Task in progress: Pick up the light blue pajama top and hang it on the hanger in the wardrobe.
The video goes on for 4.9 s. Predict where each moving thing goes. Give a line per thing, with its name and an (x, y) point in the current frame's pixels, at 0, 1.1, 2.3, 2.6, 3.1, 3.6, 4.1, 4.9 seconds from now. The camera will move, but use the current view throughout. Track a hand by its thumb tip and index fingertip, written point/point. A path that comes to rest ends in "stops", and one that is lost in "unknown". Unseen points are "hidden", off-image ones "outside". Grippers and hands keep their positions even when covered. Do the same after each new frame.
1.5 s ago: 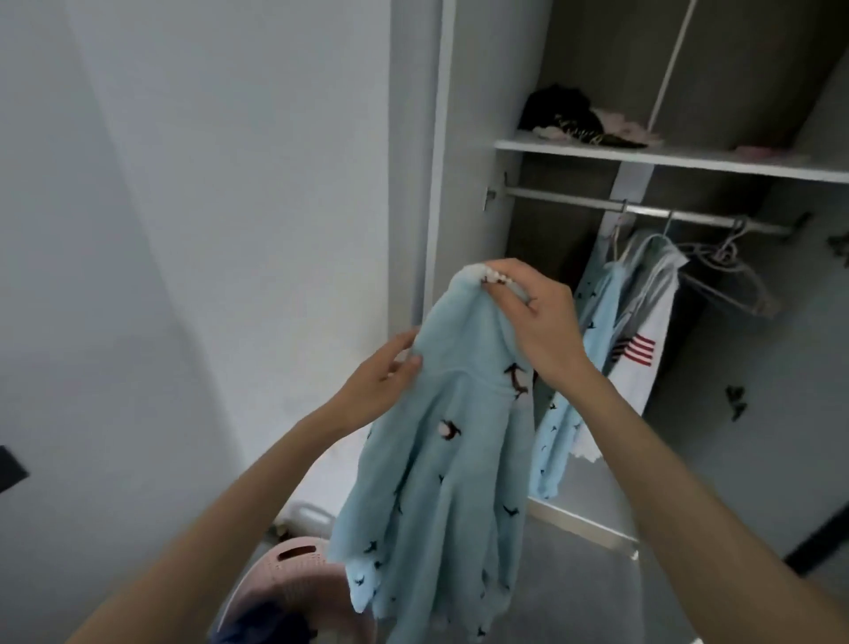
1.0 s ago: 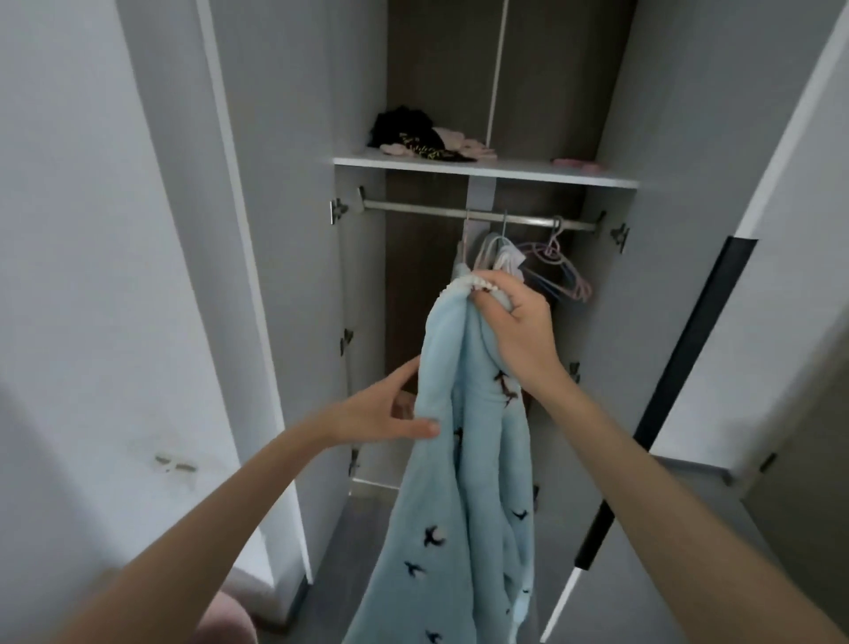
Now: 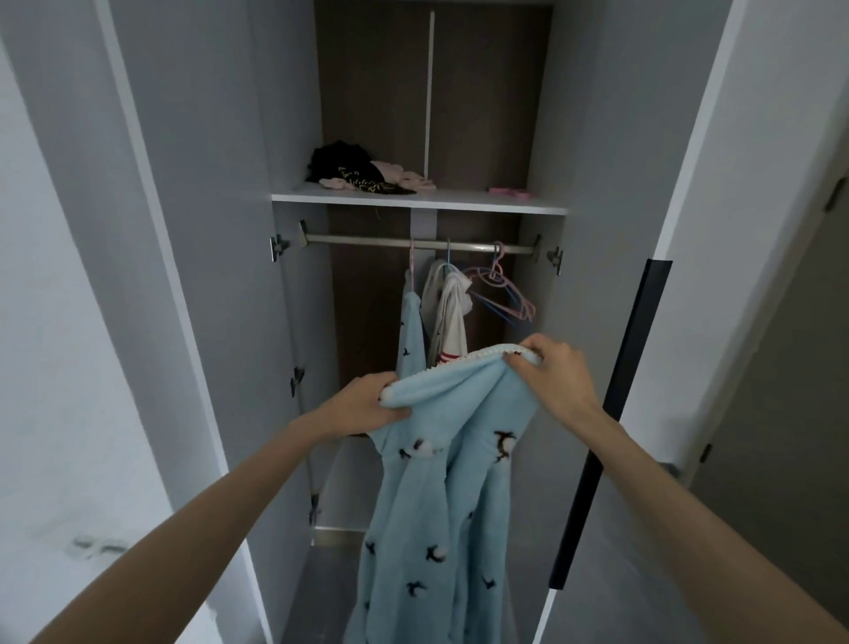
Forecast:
light blue pajama top: (440, 505) (405, 484) (381, 464) (372, 459) (389, 442) (439, 397) (440, 374) (360, 376)
left hand: (411, 412)/(405, 403) (411, 304)/(412, 309) (392, 404)/(399, 385) (388, 366)/(386, 361) (415, 372)/(414, 360) (443, 344)/(441, 339) (428, 337)/(406, 350) (398, 303)/(387, 325)
right hand: (508, 352)/(513, 354) (418, 397)/(420, 402) (428, 364)/(424, 364) (417, 352)/(411, 353) (433, 354)/(427, 354) (462, 331)/(459, 332) (486, 310)/(473, 308) (395, 358)/(394, 337)

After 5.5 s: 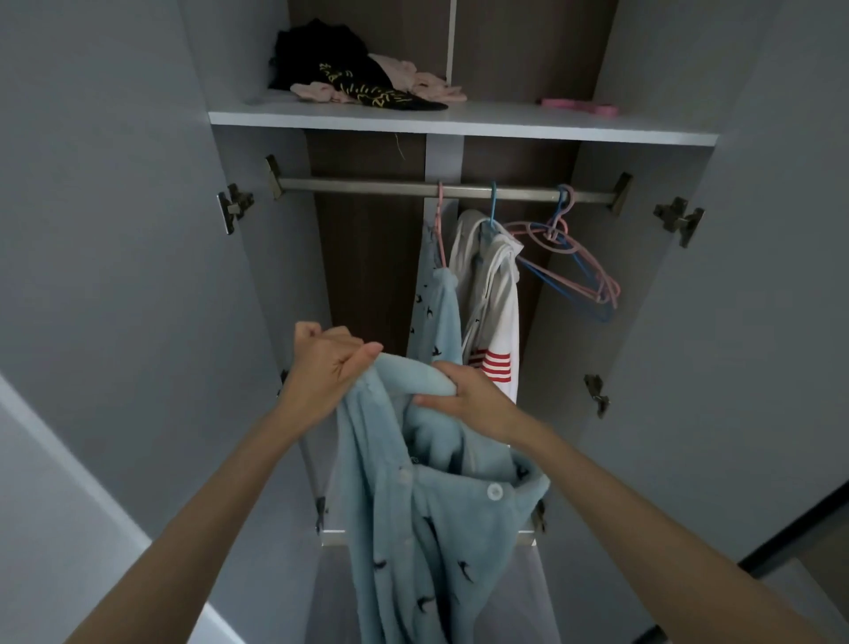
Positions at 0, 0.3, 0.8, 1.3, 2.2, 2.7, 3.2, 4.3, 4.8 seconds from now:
light blue pajama top: (424, 505) (448, 503) (479, 468) (492, 378) (501, 333) (475, 375) (460, 473) outside outside
pale pink plastic hanger: (566, 252) (566, 252) (566, 252) (567, 250) (551, 253) (563, 276) (553, 394) (770, 639) outside
left hand: (371, 333)/(358, 377) (402, 390)/(382, 392) (466, 351)/(467, 338) (514, 276)/(515, 272) (500, 253)/(501, 250) (484, 279)/(484, 279) (502, 337)/(499, 333) (570, 490)/(542, 462) (502, 453)/(485, 429)
right hand: (408, 395)/(419, 386) (431, 363)/(426, 354) (495, 329)/(497, 332) (564, 266)/(554, 275) (573, 230)/(569, 238) (591, 271)/(590, 274) (564, 395)/(561, 381) outside outside

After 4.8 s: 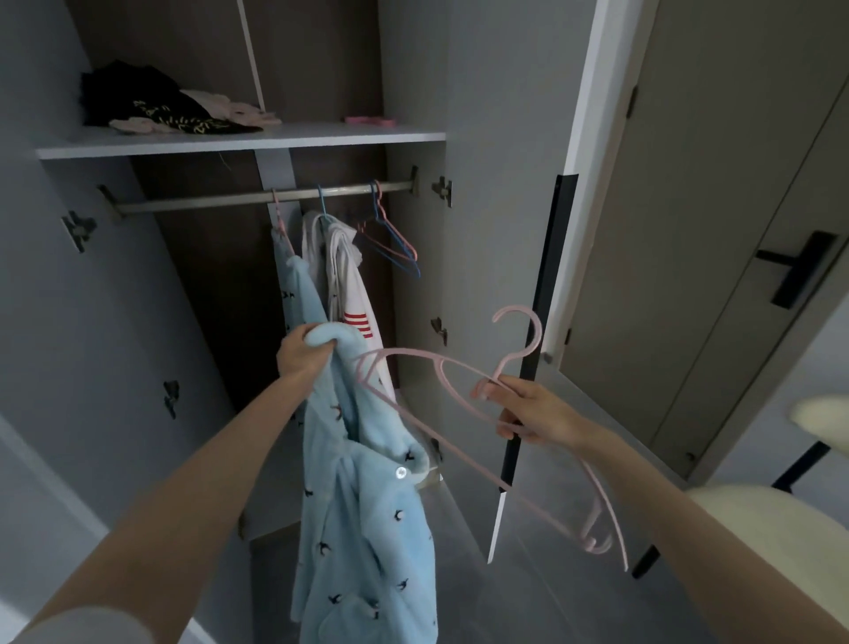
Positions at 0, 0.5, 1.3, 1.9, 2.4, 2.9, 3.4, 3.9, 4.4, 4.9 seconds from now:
light blue pajama top: (365, 494) (345, 463) (428, 452) (331, 421) (305, 431) (331, 439) (365, 440) (371, 438) (382, 444) (365, 439)
pale pink plastic hanger: (491, 418) (434, 410) (468, 390) (412, 299) (380, 293) (363, 307) (374, 344) (399, 324) (390, 322) (392, 330)
left hand: (334, 334)/(325, 329) (376, 333)/(381, 308) (394, 337)/(405, 275) (336, 265)/(330, 277) (300, 264)/(292, 283) (283, 296)/(299, 269) (300, 343)/(324, 318) (336, 315)/(345, 296) (325, 315)/(333, 293) (333, 310)/(343, 291)
right hand: (482, 383)/(471, 395) (421, 379)/(420, 386) (450, 344)/(454, 369) (429, 390)/(440, 369) (387, 433)/(368, 401) (468, 405)/(434, 380) (497, 405)/(484, 368) (486, 341)/(471, 320) (490, 326)/(486, 322) (452, 320)/(454, 313)

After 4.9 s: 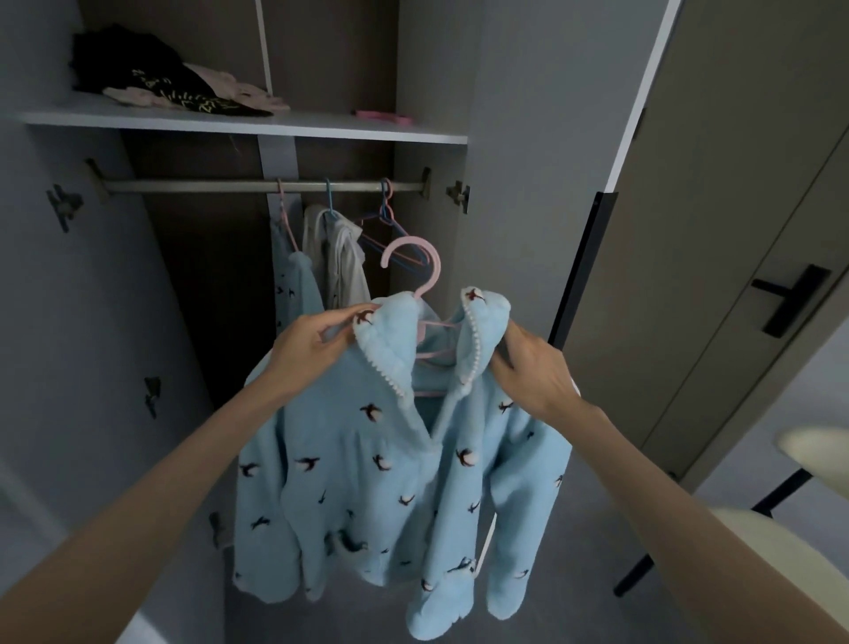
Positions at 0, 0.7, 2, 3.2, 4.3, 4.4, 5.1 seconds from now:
light blue pajama top: (395, 465) (423, 470) (412, 471) (400, 493) (414, 525) (407, 521) (320, 417)
pale pink plastic hanger: (427, 345) (450, 337) (435, 346) (417, 365) (409, 405) (397, 401) (284, 306)
left hand: (369, 322)/(381, 301) (342, 315)/(357, 306) (397, 317)/(417, 311) (374, 339)/(390, 329) (357, 369)/(358, 355) (347, 369)/(349, 354) (252, 281)/(250, 260)
right hand: (491, 338)/(491, 330) (511, 330)/(517, 345) (535, 357)/(538, 378) (541, 335)/(548, 331) (454, 392)/(463, 398) (433, 394)/(446, 394) (298, 304)/(298, 325)

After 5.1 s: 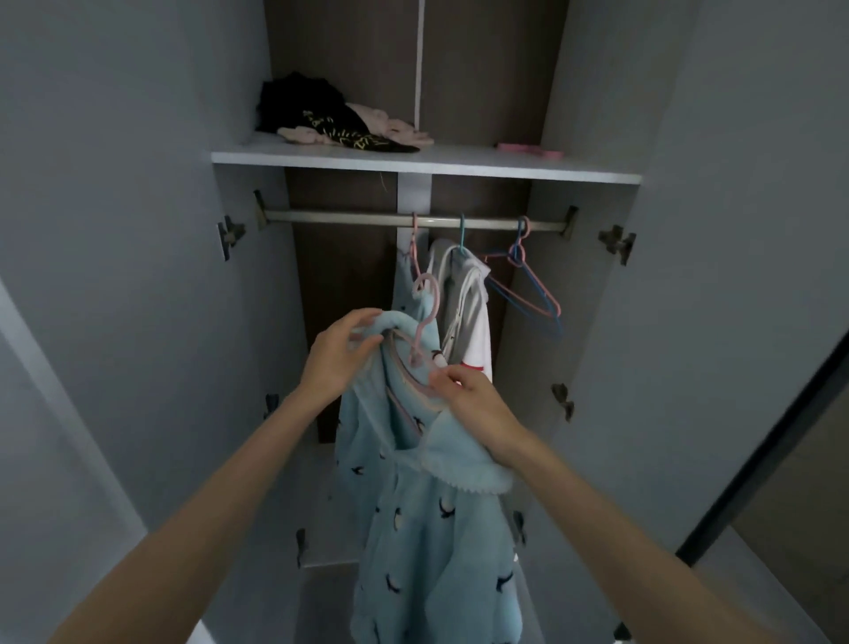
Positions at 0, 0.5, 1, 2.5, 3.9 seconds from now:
light blue pajama top: (427, 491) (385, 420) (349, 374) (370, 373) (370, 373)
pale pink plastic hanger: (415, 372) (389, 284) (370, 240) stops
left hand: (383, 335)/(384, 310) (337, 290)/(341, 271) (349, 286)/(341, 267) (326, 286)/(321, 274) outside
right hand: (430, 372)/(426, 396) (384, 292)/(379, 311) (353, 265)/(348, 264) (354, 268)/(347, 253) outside

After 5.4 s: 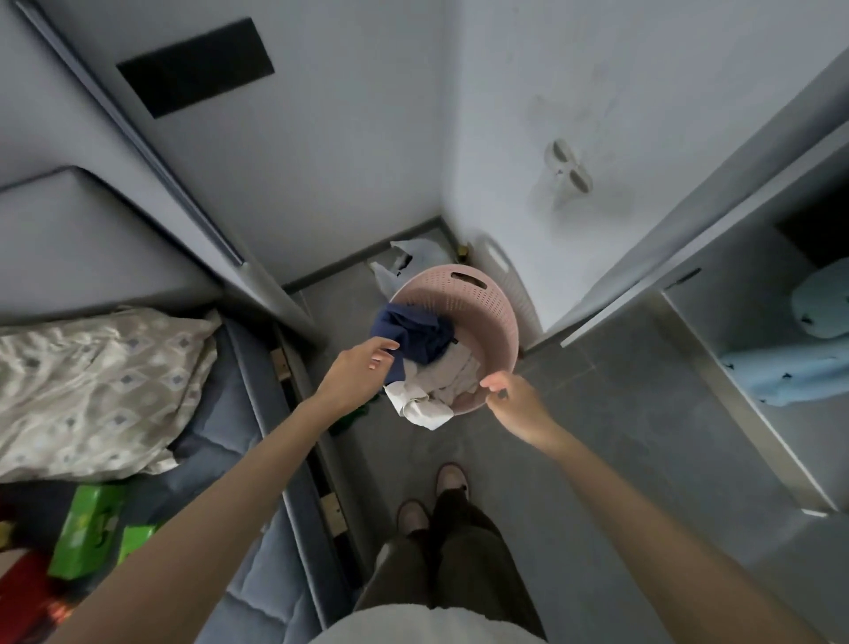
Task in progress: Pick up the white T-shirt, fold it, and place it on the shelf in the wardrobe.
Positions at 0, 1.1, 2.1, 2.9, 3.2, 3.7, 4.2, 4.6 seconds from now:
white T-shirt: (431, 388) (431, 388) (492, 413) (564, 602) (540, 623) (586, 591) outside outside
left hand: (385, 358)/(397, 347) (417, 385)/(415, 386) (537, 391)/(539, 394) outside/(545, 642) outside (618, 610)/(614, 580) outside outside
right hand: (495, 397)/(480, 384) (434, 417)/(429, 422) (589, 412)/(571, 396) outside outside outside outside outside

